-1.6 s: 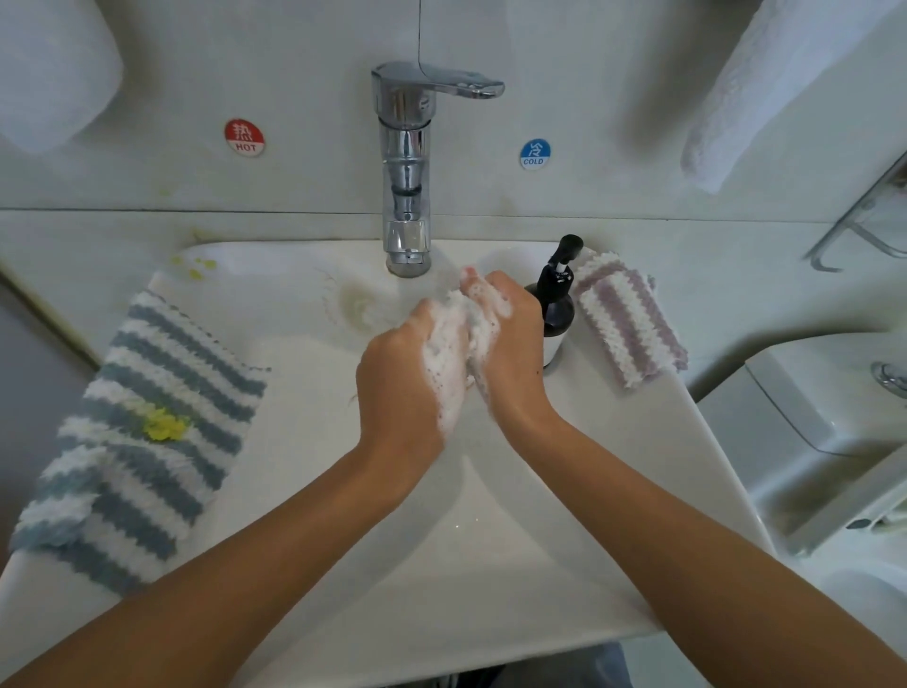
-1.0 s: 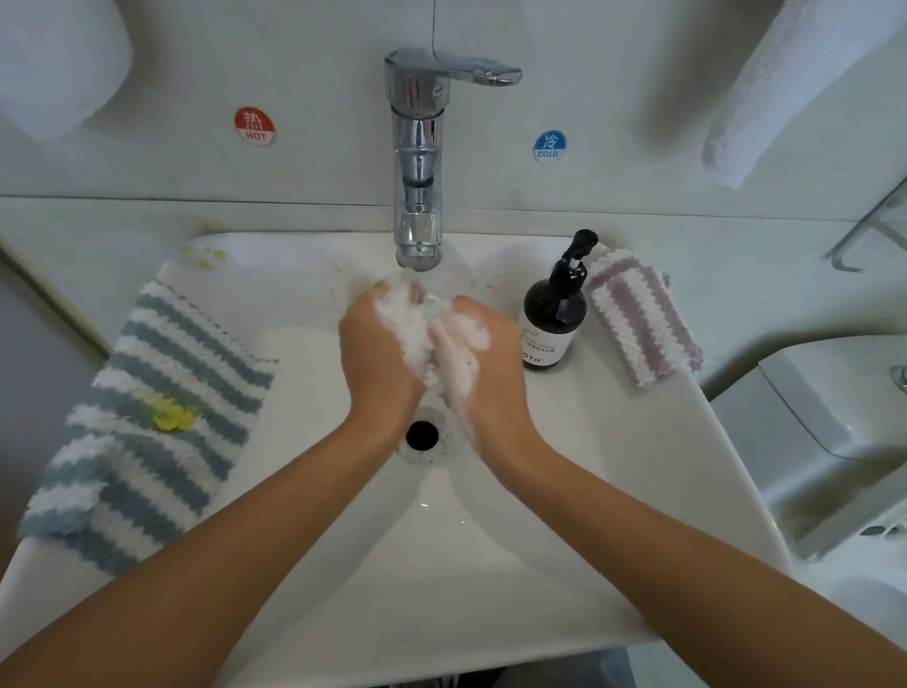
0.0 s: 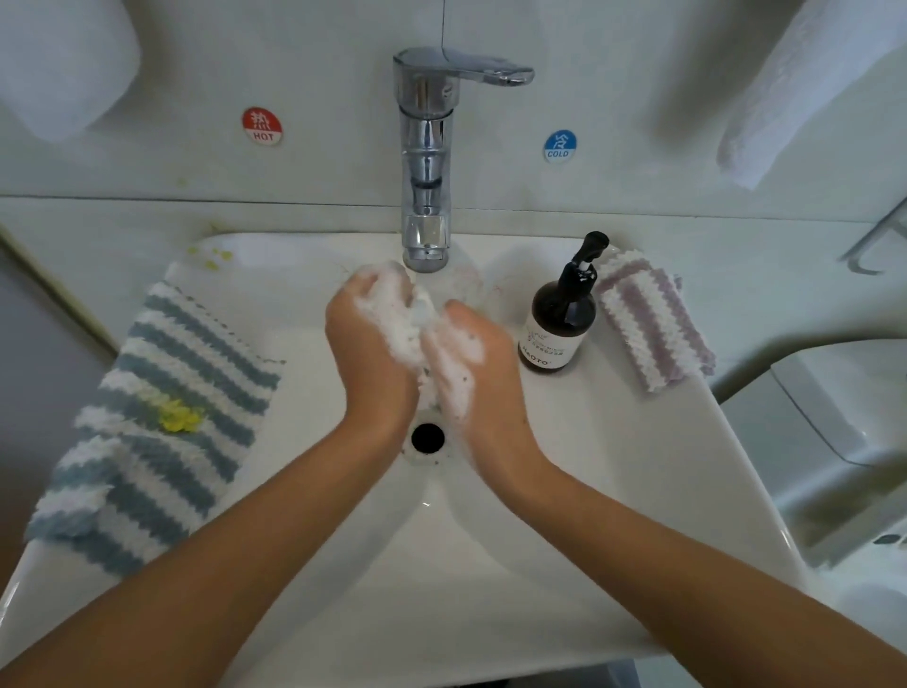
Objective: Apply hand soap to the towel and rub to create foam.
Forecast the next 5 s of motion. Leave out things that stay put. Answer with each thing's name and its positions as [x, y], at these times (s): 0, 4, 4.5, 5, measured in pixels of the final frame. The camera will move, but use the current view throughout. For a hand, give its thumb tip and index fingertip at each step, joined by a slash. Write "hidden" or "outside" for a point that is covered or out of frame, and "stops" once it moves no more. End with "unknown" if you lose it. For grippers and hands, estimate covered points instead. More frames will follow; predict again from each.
small grey-and-white striped towel: [421, 333] hidden hidden [471, 326]

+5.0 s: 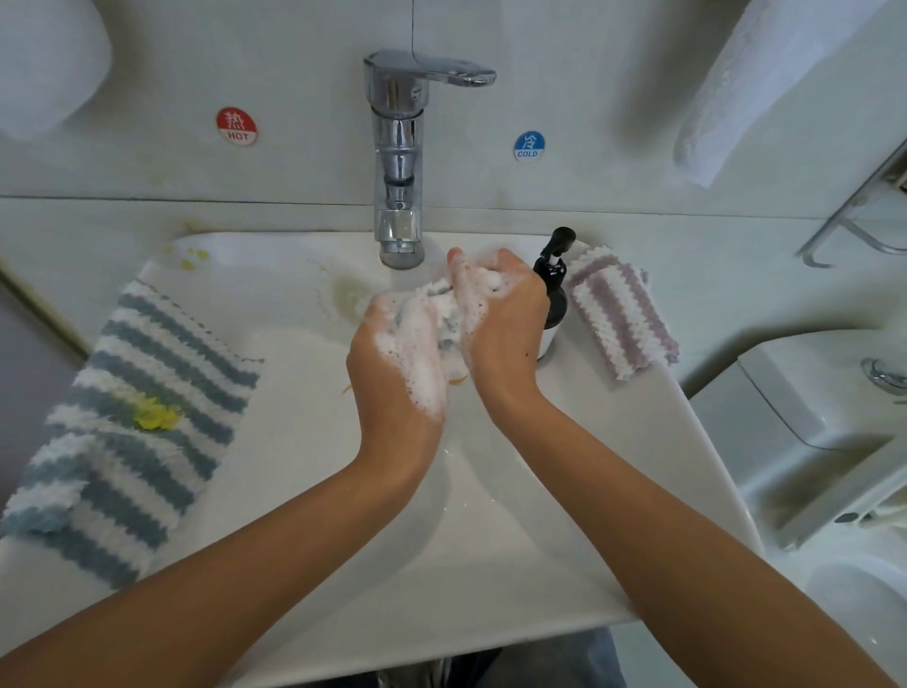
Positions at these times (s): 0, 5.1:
small grey-and-white striped towel: [445, 318] [414, 316]
left hand: [413, 300]/[437, 308] [383, 260]/[386, 278]
right hand: [453, 246]/[470, 287] [415, 289]/[421, 280]

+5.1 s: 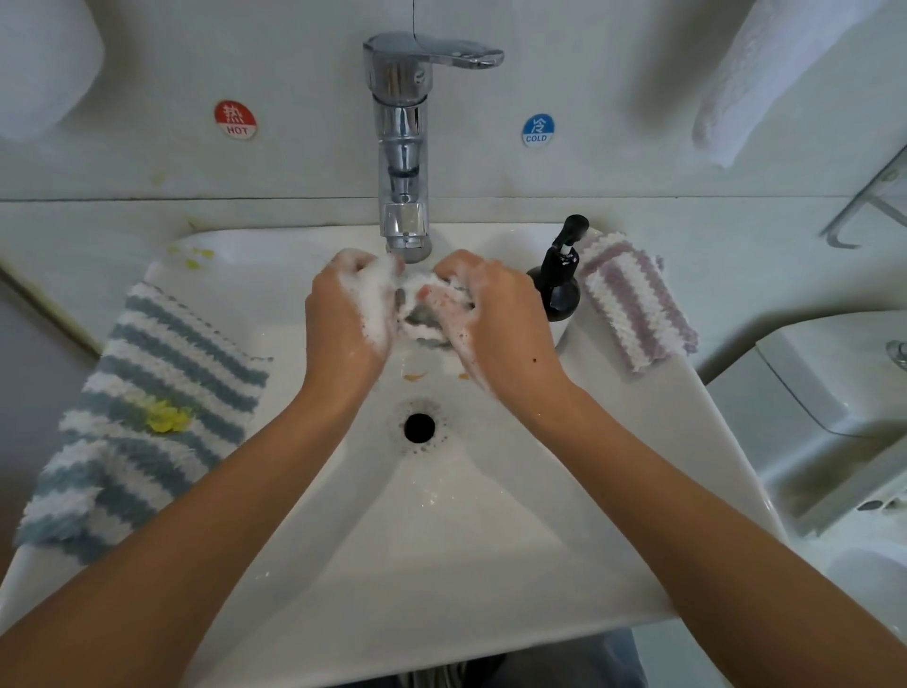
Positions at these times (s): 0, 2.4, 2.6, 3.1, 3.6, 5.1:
small grey-and-white striped towel: [422, 312] [453, 302] [430, 300] [441, 294] [431, 303] [446, 304]
left hand: [389, 255]/[393, 273] [427, 313]/[407, 267] [378, 272]/[388, 255] [408, 284]/[424, 317] [393, 295]/[406, 318] [428, 283]/[421, 301]
right hand: [423, 284]/[428, 275] [486, 231]/[491, 270] [444, 245]/[450, 261] [446, 279]/[447, 321] [446, 305]/[445, 292] [443, 257]/[445, 245]

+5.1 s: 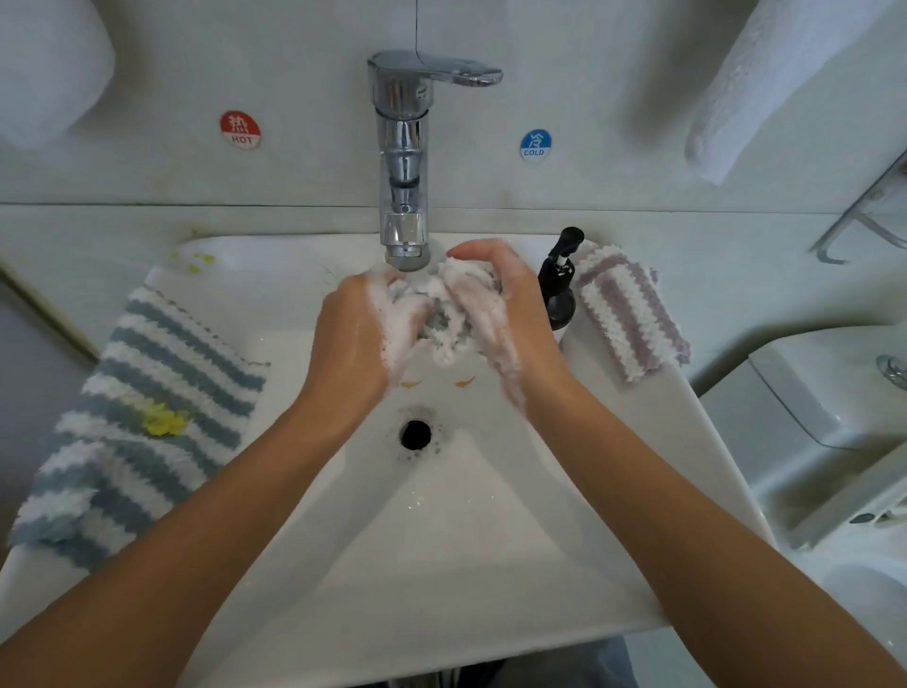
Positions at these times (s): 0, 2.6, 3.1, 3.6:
small grey-and-white striped towel: [444, 312] hidden hidden [401, 328]

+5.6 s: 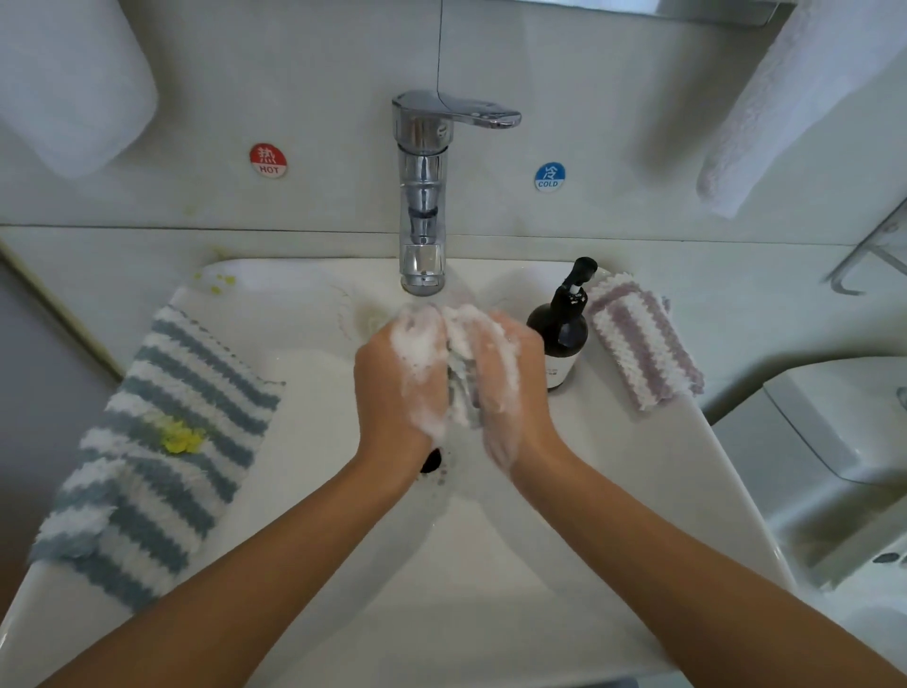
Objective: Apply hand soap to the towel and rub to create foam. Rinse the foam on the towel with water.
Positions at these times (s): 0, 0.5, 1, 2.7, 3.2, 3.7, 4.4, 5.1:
small grey-and-white striped towel: [461, 366] [444, 374] [439, 310] hidden hidden [380, 384] [420, 348] [432, 333]
right hand: [454, 320]/[452, 325] [429, 322]/[422, 334] [468, 251]/[473, 290] unknown

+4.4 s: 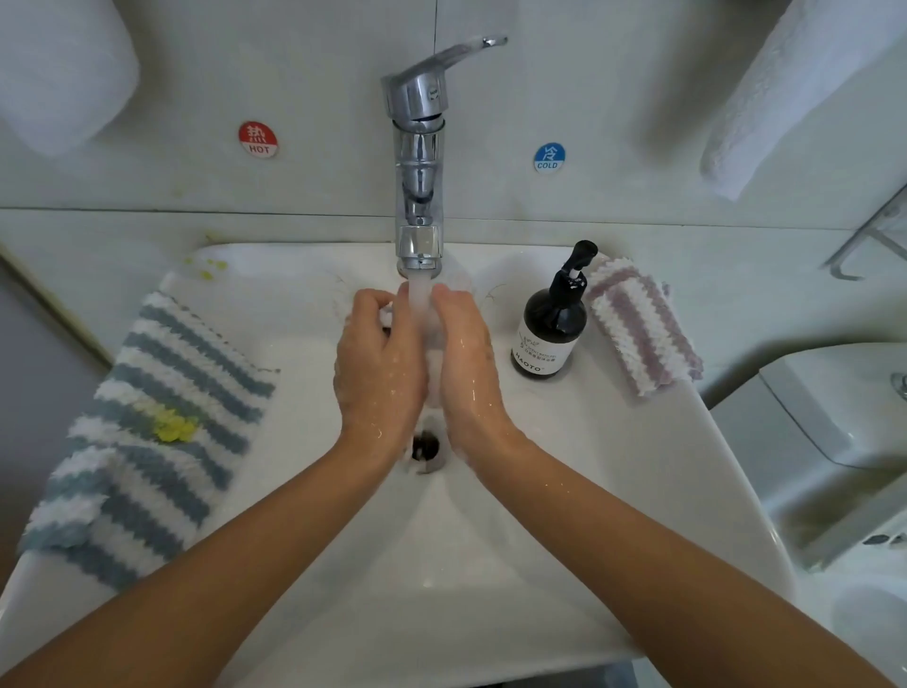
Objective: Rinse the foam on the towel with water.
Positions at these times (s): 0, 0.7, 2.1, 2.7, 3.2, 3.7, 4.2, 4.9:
small grey-and-white striped towel: [417, 333] [429, 318] [426, 335] [384, 301] [433, 368] [406, 346] [413, 341] [438, 354]
left hand: [407, 280]/[412, 305] [411, 267]/[416, 307] [422, 277]/[448, 320] [357, 263]/[372, 280] [424, 279]/[429, 325] [375, 287]/[401, 320] [394, 293]/[408, 319] [428, 277]/[457, 312]
right hand: [424, 291]/[400, 308] [433, 333]/[431, 323] [428, 288]/[414, 256] [384, 324]/[398, 289] [435, 275]/[434, 282] [390, 322]/[401, 292] [433, 281]/[422, 318] [438, 281]/[420, 326]

